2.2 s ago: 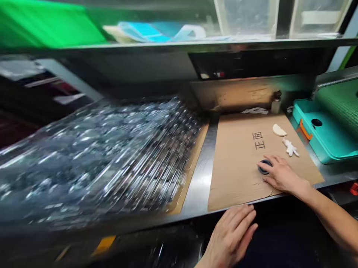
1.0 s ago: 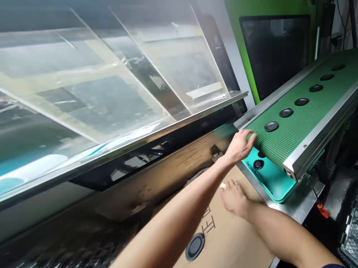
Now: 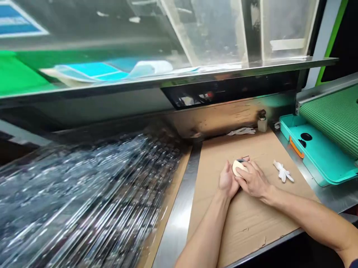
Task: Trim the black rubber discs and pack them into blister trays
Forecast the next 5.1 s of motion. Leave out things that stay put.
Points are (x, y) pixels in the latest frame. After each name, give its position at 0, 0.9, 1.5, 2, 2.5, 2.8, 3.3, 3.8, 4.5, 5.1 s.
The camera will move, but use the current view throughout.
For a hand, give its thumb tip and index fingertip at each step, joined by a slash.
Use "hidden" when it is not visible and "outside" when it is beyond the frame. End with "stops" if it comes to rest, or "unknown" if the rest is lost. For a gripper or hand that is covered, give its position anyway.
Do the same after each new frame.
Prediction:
black rubber disc: (239, 164) (236, 164) (242, 165) (233, 166) (232, 165) (246, 173) (250, 175) (253, 178) (254, 177) (237, 168)
cream half-round sponge: (239, 168) (241, 165) (245, 159) (249, 162) stops
small white cloth: (283, 172) (283, 172) (283, 172) (283, 172) (288, 171) (248, 169) (249, 170) (257, 175) (268, 183) (284, 164)
left hand: (233, 158)/(243, 158) (229, 157)/(238, 154) (236, 159)/(243, 157) (225, 161)/(238, 158) (222, 159)/(238, 158) (236, 157)/(253, 166) (242, 157)/(257, 170) (248, 159)/(261, 176) (248, 159)/(260, 176) (229, 157)/(247, 155)
right hand: (239, 174)/(237, 166) (247, 169)/(246, 154) (251, 157)/(252, 151) (257, 157)/(258, 152) (276, 158)/(280, 159) (255, 161)/(253, 164) (253, 166)/(253, 170) (255, 168)/(258, 173) (256, 168)/(259, 174) (275, 151)/(275, 153)

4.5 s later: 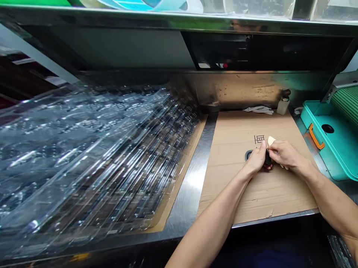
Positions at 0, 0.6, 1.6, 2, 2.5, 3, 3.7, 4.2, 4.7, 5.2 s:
black rubber disc: (250, 156) (250, 156) (250, 156) (250, 156) (251, 159) (245, 165) (237, 173) stops
black rubber disc: (268, 158) (254, 145) (239, 136) stops
black rubber disc: hidden hidden hidden hidden hidden hidden hidden outside outside (252, 135)
cream half-round sponge: (271, 141) (271, 141) (271, 144) (274, 144) (277, 145) stops
small white cloth: (284, 165) (300, 153) stops
left hand: (265, 139)/(274, 158) (247, 133)/(265, 135) (250, 131)/(246, 135) (241, 122)/(235, 120) (249, 152)/(256, 152) (239, 151)/(254, 153) (241, 176)/(246, 160) outside outside (253, 132)/(245, 131)
right hand: (271, 150)/(273, 156) (292, 138)/(290, 140) (270, 149)/(270, 142) (269, 149)/(269, 142) stops

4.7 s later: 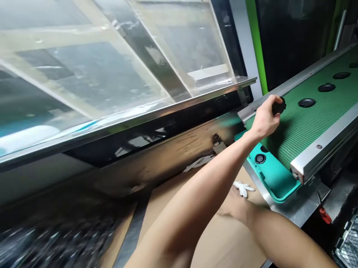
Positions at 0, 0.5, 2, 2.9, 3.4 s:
black rubber disc: (279, 106) (165, 216) (171, 229) (164, 226) (174, 239)
cream half-round sponge: (205, 204) (204, 204) (142, 250) (176, 215) (176, 215)
small white cloth: (243, 188) (243, 188) (243, 188) (195, 203) (172, 230)
left hand: (281, 115)/(281, 107) (168, 210)/(167, 208) (175, 211)/(183, 206) (163, 217)/(176, 208) (171, 212)/(195, 222)

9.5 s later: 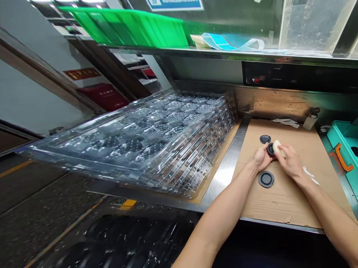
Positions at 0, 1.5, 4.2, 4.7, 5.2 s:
cream half-round sponge: (278, 148) (278, 154) hidden hidden (292, 147)
small white cloth: (310, 176) hidden hidden hidden (291, 158)

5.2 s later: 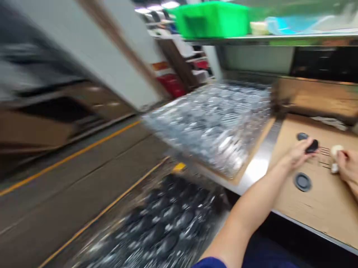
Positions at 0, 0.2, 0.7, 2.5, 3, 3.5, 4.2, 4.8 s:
black rubber disc: (312, 146) (321, 149) (322, 152) (288, 180) hidden hidden (290, 183) (290, 183)
black rubber disc: hidden hidden hidden outside outside outside (309, 154) (306, 153)
cream half-round sponge: (337, 151) (337, 151) (336, 153) (325, 156) hidden hidden (320, 150) (309, 155)
small white cloth: (335, 167) (355, 172) outside stops
left hand: (316, 142)/(324, 145) (329, 158)/(319, 134) (331, 163)/(320, 134) (287, 183)/(292, 171) outside outside (307, 144)/(317, 148) (307, 143)/(316, 146)
right hand: (344, 154)/(341, 158) outside/(356, 159) (331, 159)/(330, 155) (313, 156)/(316, 155) unknown

